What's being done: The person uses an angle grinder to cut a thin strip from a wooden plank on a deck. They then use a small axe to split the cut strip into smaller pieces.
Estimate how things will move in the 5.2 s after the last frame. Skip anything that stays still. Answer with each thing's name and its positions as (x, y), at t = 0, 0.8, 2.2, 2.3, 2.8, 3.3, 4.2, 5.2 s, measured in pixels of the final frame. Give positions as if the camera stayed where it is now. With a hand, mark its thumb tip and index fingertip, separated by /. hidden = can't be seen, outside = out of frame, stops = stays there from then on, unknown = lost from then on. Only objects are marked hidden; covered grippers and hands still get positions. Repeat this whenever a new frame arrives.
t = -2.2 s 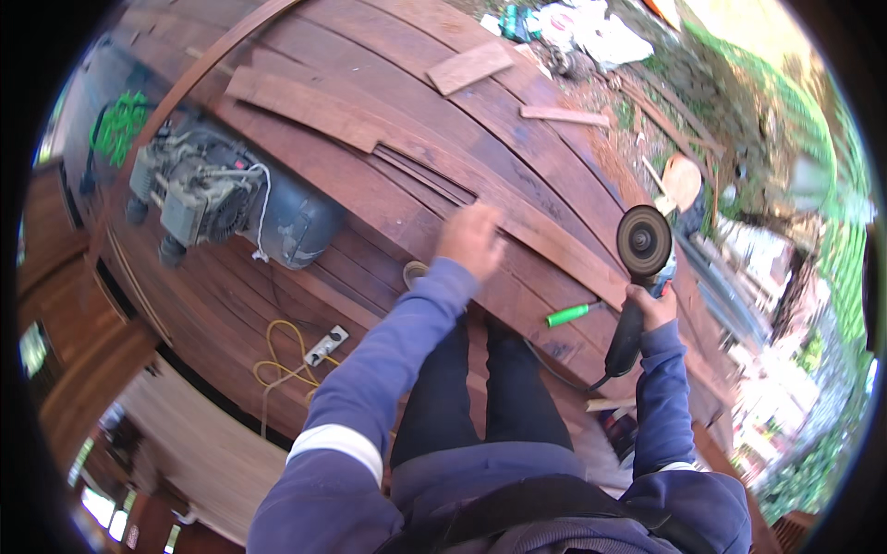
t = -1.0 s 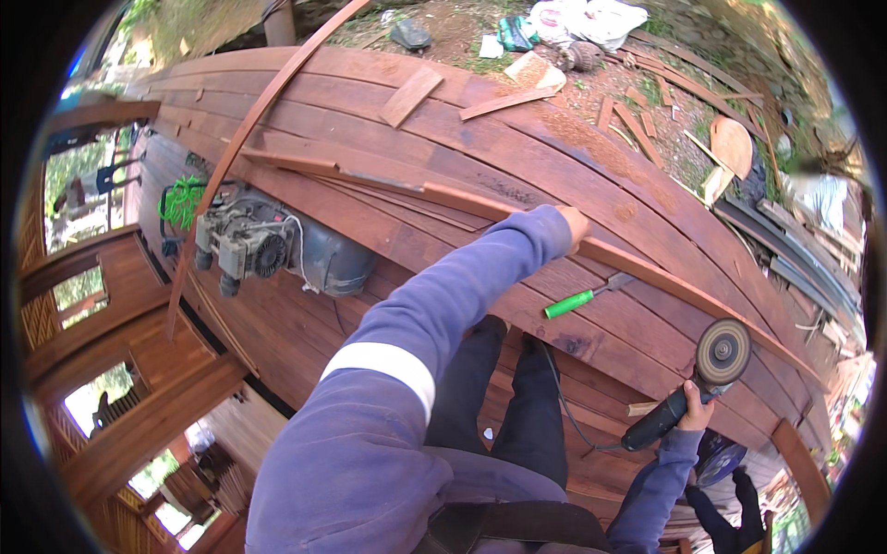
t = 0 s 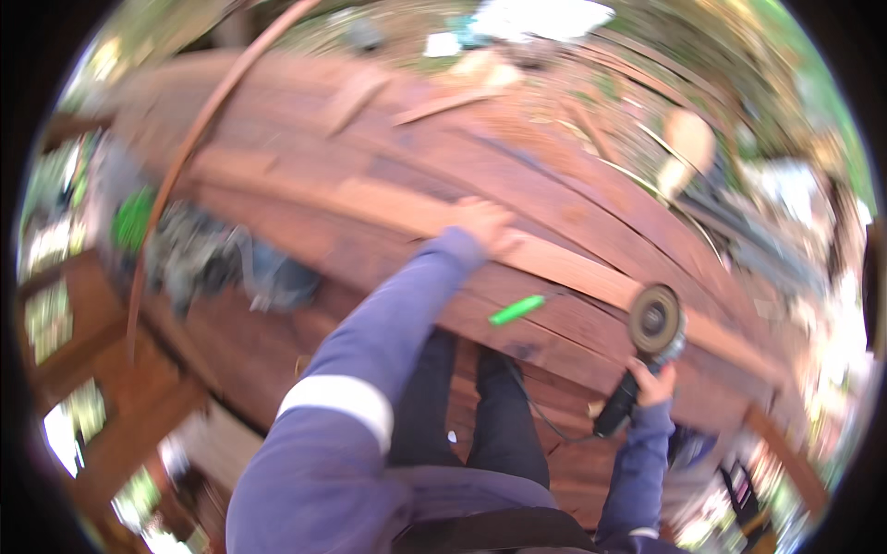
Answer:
angle grinder: (644, 357) (390, 164) (394, 148) (394, 148) (396, 149) (394, 149) (399, 146) (391, 148)
long notched wooden plank: (534, 255) (412, 213) stops
left hand: (514, 236)/(502, 217) (274, 180)/(250, 176) (268, 180)/(245, 179) stops
right hand: (627, 359)/(640, 344) (384, 189)/(388, 162) (393, 173)/(400, 146) (394, 173)/(401, 146) (395, 174)/(402, 148) (394, 174)/(400, 149) (400, 168)/(406, 146) (390, 173)/(400, 149)

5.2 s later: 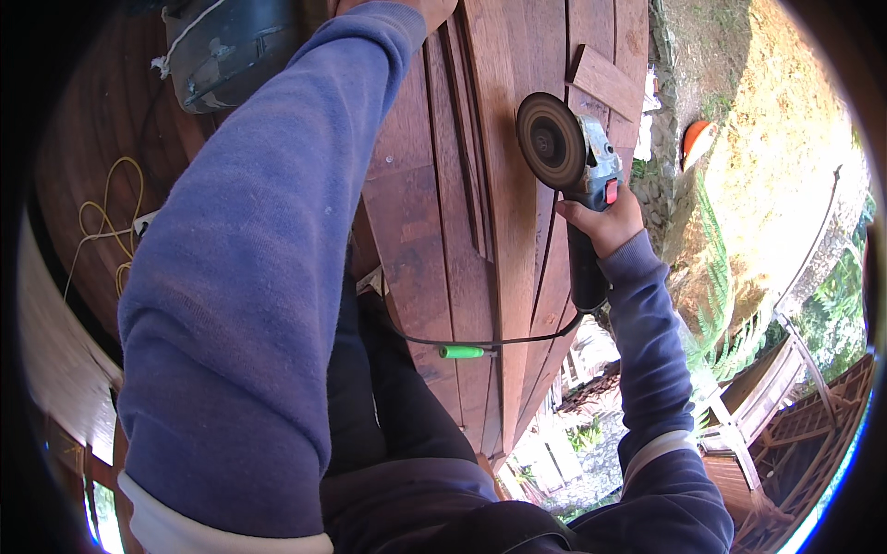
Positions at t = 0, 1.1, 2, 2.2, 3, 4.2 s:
angle grinder: (585, 188) (583, 173) (584, 161) (584, 157) (584, 148) (586, 132)
right hand: (562, 207)/(576, 187) (560, 190)/(572, 173) (559, 177)/(571, 165) (558, 170)/(570, 159) (558, 161)/(572, 153) (557, 142)/(575, 133)

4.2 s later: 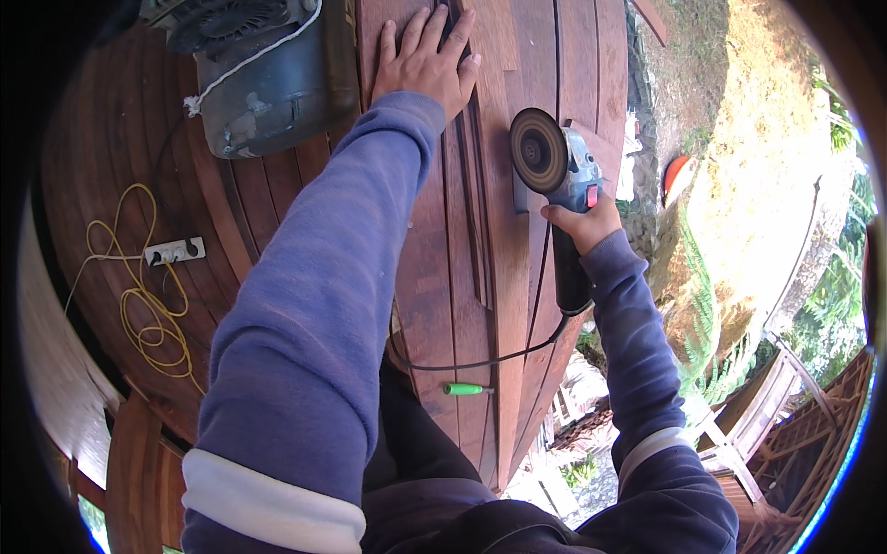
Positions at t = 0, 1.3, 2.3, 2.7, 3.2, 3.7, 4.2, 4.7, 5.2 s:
angle grinder: (571, 197) (570, 182) (568, 176) (569, 165) (568, 159) (569, 152) stops
right hand: (547, 208)/(562, 197) (548, 196)/(560, 187) (547, 190)/(558, 177) (545, 174)/(556, 165) (543, 170)/(553, 159) (544, 161)/(554, 146) stops

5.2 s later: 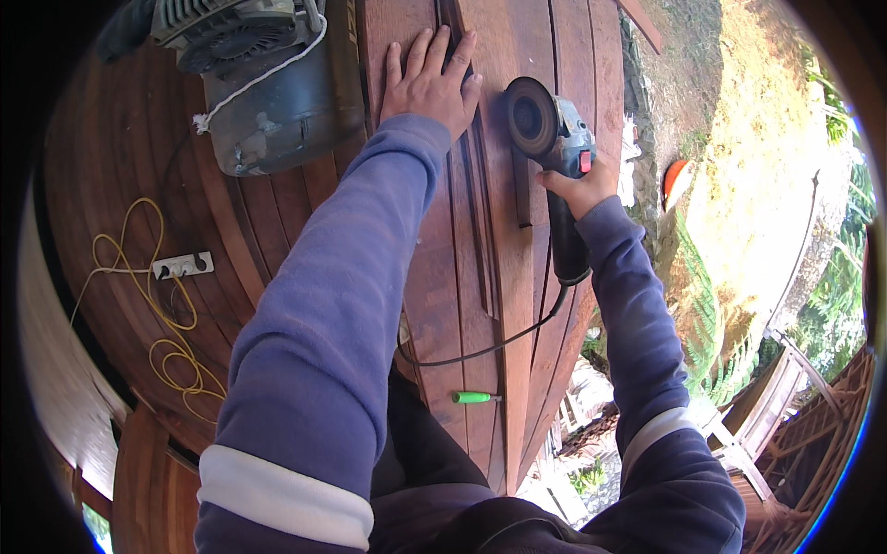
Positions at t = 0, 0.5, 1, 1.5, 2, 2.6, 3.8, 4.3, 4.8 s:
angle grinder: (565, 163) (577, 229) (570, 250) stops
left hand: (473, 75)/(471, 31) (490, 89)/(474, 29) stops
right hand: (543, 177)/(554, 160) (555, 244)/(567, 228) (550, 266)/(563, 245) (549, 264)/(564, 249) (550, 262)/(562, 249) stops

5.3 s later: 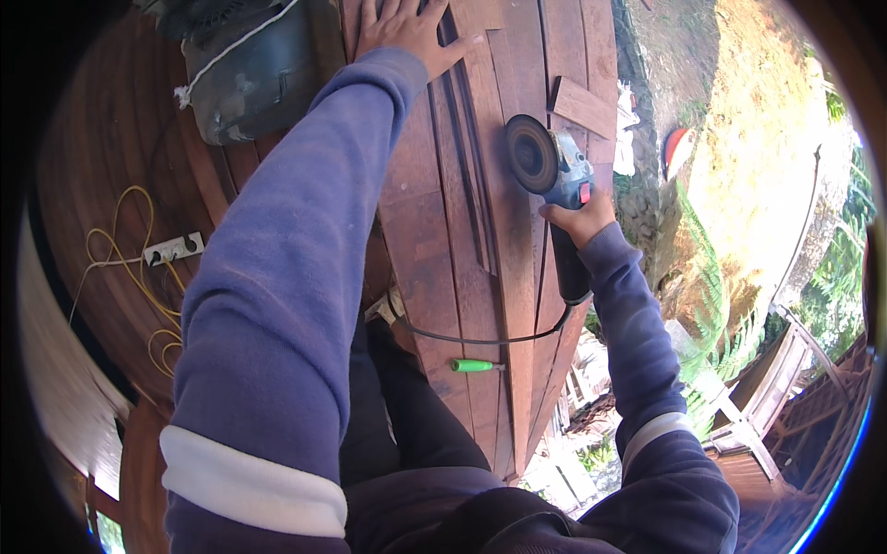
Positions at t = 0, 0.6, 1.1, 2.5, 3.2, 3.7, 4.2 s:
angle grinder: (567, 191) (558, 366) (502, 391) (497, 380) (490, 366) stops
long notched wooden plank: (516, 252) (516, 252) (515, 271) (532, 301) (525, 290) (522, 284) (516, 280)
left hand: (473, 38)/outside (432, 53)/outside (445, 132)/(486, 125) (437, 93)/(473, 80) (468, 134)/(475, 132) (473, 134)/(479, 137) (472, 137)/(480, 140)
right hand: (547, 213)/(561, 192) (546, 372)/(550, 361) (494, 394)/(500, 383) (486, 373)/(492, 368) (479, 355)/(483, 356) stops

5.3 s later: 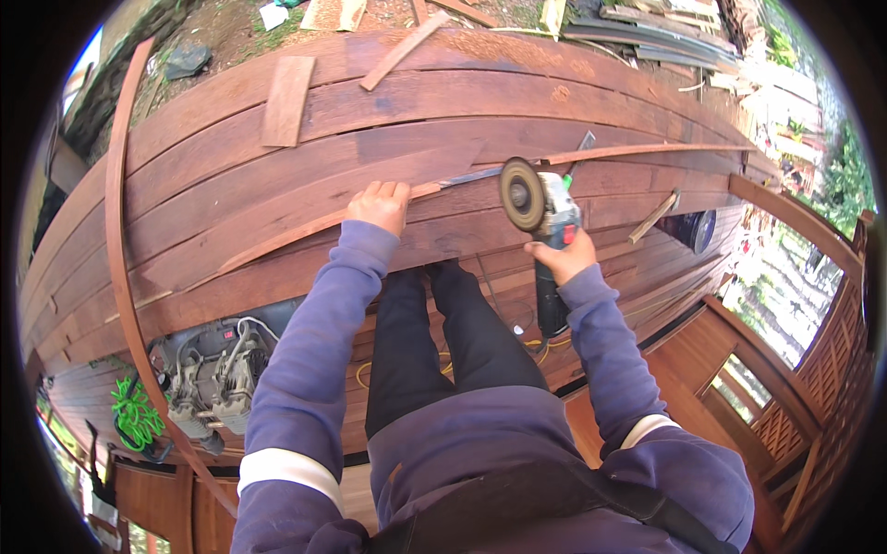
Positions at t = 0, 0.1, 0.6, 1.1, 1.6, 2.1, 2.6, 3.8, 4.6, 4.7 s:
angle grinder: (547, 235) (532, 237) (502, 235) (503, 233) (502, 231) (572, 246) (600, 270) (649, 187) stops
long notched wooden plank: (492, 173) (538, 165) (545, 170) (551, 169) (552, 168) (528, 149) (443, 152) (457, 133) stops
green-handled chisel: (575, 162) (575, 162) (575, 162) (575, 162) (575, 162) (575, 162) (575, 162) (575, 180) (597, 226) (592, 225)
small wooden-handled axe: (656, 216) (656, 216) (656, 216) (656, 216) (656, 216) (656, 216) (656, 216) (656, 216) (659, 258) (659, 262)
left hand: (399, 201)/(398, 196) (407, 201)/(409, 194) (412, 209)/(415, 190) (412, 209)/(417, 190) (412, 208)/(417, 190) (392, 186)/(363, 183) (289, 210)/(269, 194) (530, 200)/(520, 183) (513, 241)/(501, 218) (512, 240)/(501, 217)
right hand: (529, 245)/(542, 230) (516, 249)/(528, 232) (486, 252)/(503, 228) (487, 248)/(504, 227) (487, 247)/(502, 224) (559, 248)/(558, 244) (627, 271)/(581, 253) (634, 179)/(632, 194) (655, 246)/(651, 250) (651, 248)/(649, 252)

